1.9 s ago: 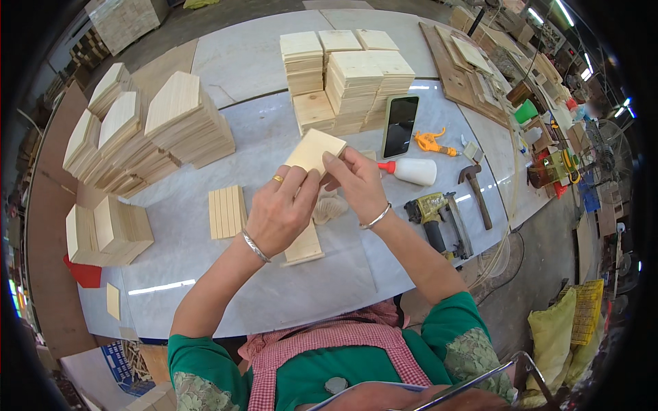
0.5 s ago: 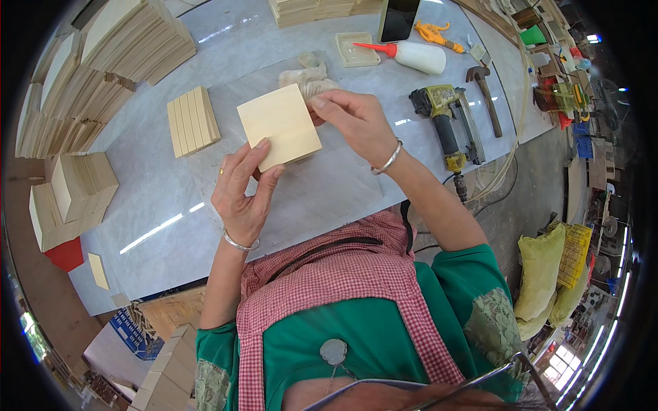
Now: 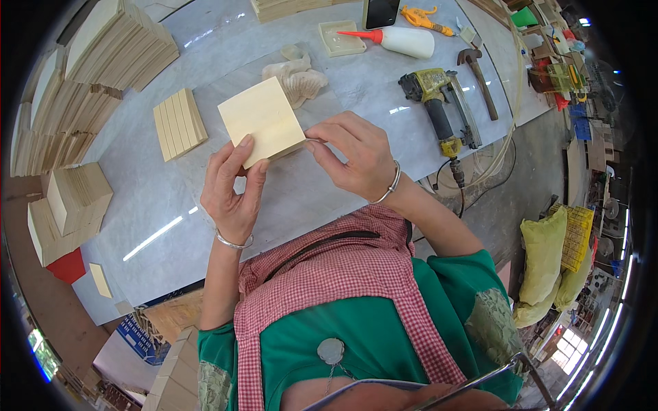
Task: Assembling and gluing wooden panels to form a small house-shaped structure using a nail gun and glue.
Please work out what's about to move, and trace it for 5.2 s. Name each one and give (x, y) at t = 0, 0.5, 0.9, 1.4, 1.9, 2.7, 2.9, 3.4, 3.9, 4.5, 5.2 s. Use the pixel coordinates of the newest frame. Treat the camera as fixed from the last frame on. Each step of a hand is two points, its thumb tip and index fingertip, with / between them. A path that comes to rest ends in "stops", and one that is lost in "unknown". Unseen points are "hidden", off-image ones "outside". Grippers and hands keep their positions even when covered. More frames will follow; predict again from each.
yellow pneumatic nail gun: (434, 100) (434, 100) (434, 100) (434, 100) (434, 100) (435, 95) (434, 92) (412, 117) (387, 124) (361, 133) (348, 141)
left hand: (264, 162)/(248, 142) (264, 159)/(250, 137) (264, 158)/(251, 138) (265, 158)/(252, 137) (264, 156)/(251, 135) (267, 154)/(255, 135) (268, 154)/(256, 134) (268, 150)/(259, 131) (271, 151)/(260, 132) (273, 151)/(262, 132) (263, 161)/(254, 139)
right hand: (312, 145)/(315, 135) (316, 144)/(317, 133) (309, 144)/(295, 131) (310, 141)/(295, 129) (315, 154)/(313, 135) (429, 123)/(448, 93) (434, 118)/(453, 92) (408, 185)/(410, 166) (384, 196)/(395, 184) (369, 211)/(384, 203) (361, 218)/(377, 208)

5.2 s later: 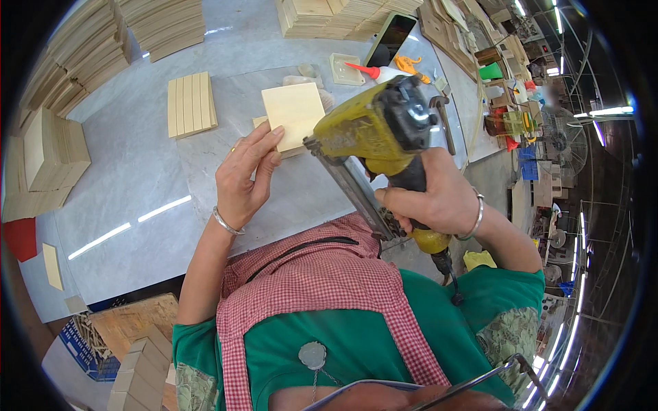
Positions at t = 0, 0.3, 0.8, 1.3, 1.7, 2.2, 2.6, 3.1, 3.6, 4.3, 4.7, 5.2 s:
square wooden panel: (293, 115) (292, 110) (291, 109) (296, 115) (262, 117) (249, 167) (247, 162) (247, 154) stops
joined wooden panel frame: (292, 152) (292, 152) (292, 152) (281, 154) (301, 162) (290, 196) (288, 195) (295, 181) stops
yellow pneumatic nail gun: (378, 142) (351, 142) (319, 145) (359, 131) (434, 131) (418, 115) (415, 122) stops
white glue bottle with red nozzle: (391, 75) (391, 75) (391, 75) (391, 75) (391, 75) (391, 75) (396, 79) (398, 73) (414, 102) (316, 126) (311, 121) (312, 93)
left hand: (277, 155)/(280, 131) (274, 153)/(280, 129) (259, 167)/(281, 127) (271, 157)/(283, 129) (246, 155)/(244, 138) (246, 203)/(233, 174) (260, 200)/(255, 180) (300, 165)/(296, 149) (242, 137)/(241, 130) (230, 197)/(227, 191) stops
right hand: (386, 197)/(391, 195) (369, 197)/(372, 192) (372, 196)/(376, 175) (400, 185)/(400, 173) (422, 152)/(430, 141) (397, 136)/(419, 122) (401, 72)/(404, 71) (397, 83)/(402, 70) (425, 99)/(405, 88) (352, 126)/(351, 87) (349, 121)/(349, 85) (349, 98)/(353, 65)

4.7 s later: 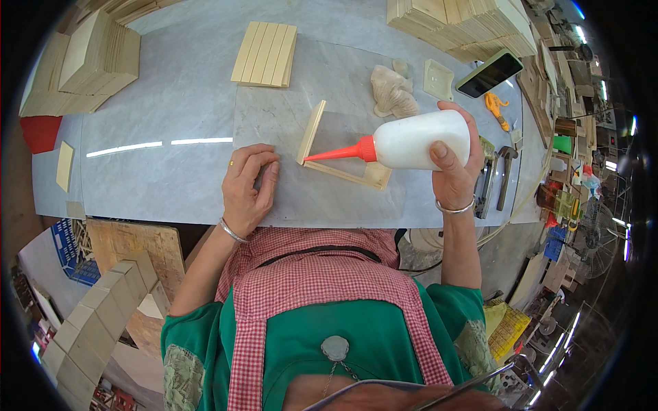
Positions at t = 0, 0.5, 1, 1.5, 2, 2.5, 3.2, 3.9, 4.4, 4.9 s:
white glue bottle with red nozzle: (415, 142) (427, 118) (440, 108) (416, 144) (444, 166) (472, 189) (486, 168) (439, 166) (425, 163) (454, 173)
right hand: (433, 145)/(443, 104) (443, 121)/(455, 87) (459, 111)/(465, 82) (435, 149)/(446, 107) (460, 169)/(471, 130) (483, 196)/(494, 159) (495, 171)/(508, 145) (451, 181)/(471, 126) (435, 175)/(459, 120) (468, 182)/(484, 136)

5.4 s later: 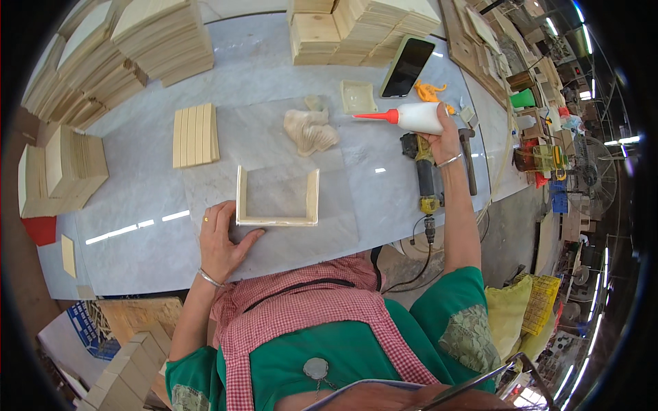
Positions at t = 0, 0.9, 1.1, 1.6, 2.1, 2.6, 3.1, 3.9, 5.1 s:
house-shaped wooden panel: (147, 12) (147, 12) outside (136, 13) (248, 121) (260, 155) (261, 166) stops
left hand: (256, 234)/(236, 201) (154, 35)/(119, 11) (194, 4)/outside (74, 33)/(134, 10) (171, 170)/(198, 139) (241, 212)/(217, 181) (246, 221)/(219, 196) (243, 218)/(224, 196) (241, 221)/(230, 202)
right hand: (443, 103)/(427, 103) (375, 190)/(377, 185) (318, 231)/(323, 229) (308, 216)/(309, 212) (307, 123)/(306, 115) (302, 134)/(299, 127) (302, 151)/(301, 146) (319, 174)/(318, 164) (321, 200)/(324, 195)

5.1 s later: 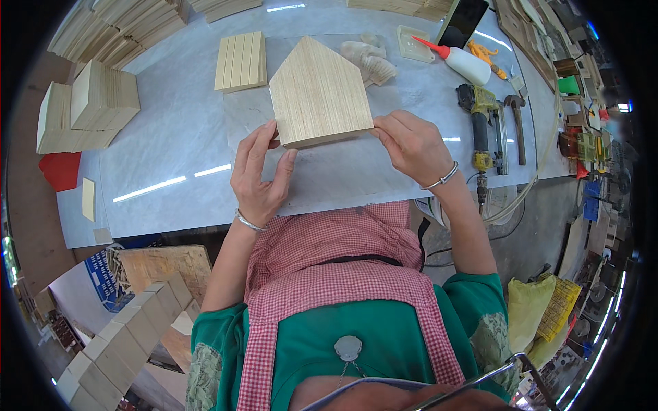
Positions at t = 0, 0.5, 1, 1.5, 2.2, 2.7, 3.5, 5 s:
joined wooden panel frame: (329, 139) (331, 138) (329, 139) (333, 139) (337, 138) (333, 138) (330, 140) (311, 143)
yellow pneumatic nail gun: (480, 115) (480, 115) (480, 115) (480, 115) (480, 115) (480, 114) (442, 137) (398, 138)
left hand: (287, 147)/(278, 123) (286, 144)/(281, 127) (283, 147)/(281, 127) (281, 143)/(279, 128) (272, 143)/(274, 128) (280, 143)/(281, 127) (284, 143)/(285, 126) (288, 146)/(288, 126)
right hand: (378, 134)/(382, 128) (377, 134)/(378, 125) (382, 133)/(386, 133) (378, 134)/(380, 133) (391, 133)/(394, 124) (474, 137)/(494, 121) (434, 193)/(436, 178) (391, 205)/(404, 181)

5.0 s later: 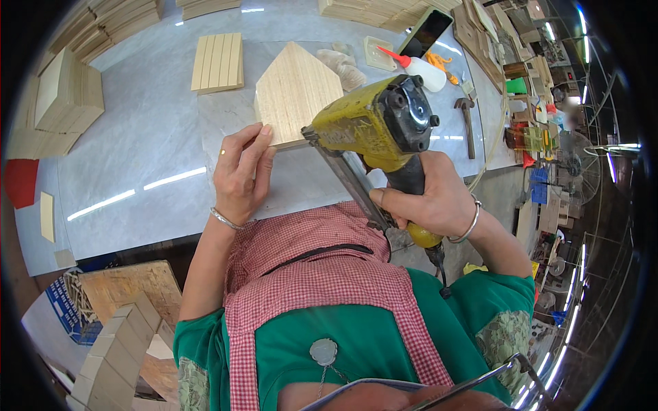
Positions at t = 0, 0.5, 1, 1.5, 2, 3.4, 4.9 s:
joined wooden panel frame: (290, 145) (261, 113) (262, 111) (301, 143) hidden (312, 144) (295, 143)
yellow pneumatic nail gun: (376, 139) (341, 139) (334, 141) (411, 161) (400, 155) (408, 154) (374, 142)
house-shaped wooden panel: (296, 95) (293, 88) (295, 86) (301, 98) (305, 111) (308, 102) (308, 95)
left hand: (265, 149)/(270, 128) (248, 162)/(270, 128) (249, 161)/(271, 127) (246, 99)/(249, 85) (279, 137)/(274, 125) (289, 140)/(292, 123) (282, 142)/(296, 122)
right hand: (378, 196)/(382, 176) (350, 199)/(354, 185) (349, 194)/(360, 185) (408, 204)/(415, 203) (399, 197)/(405, 192) (402, 204)/(403, 190) (378, 195)/(382, 183)

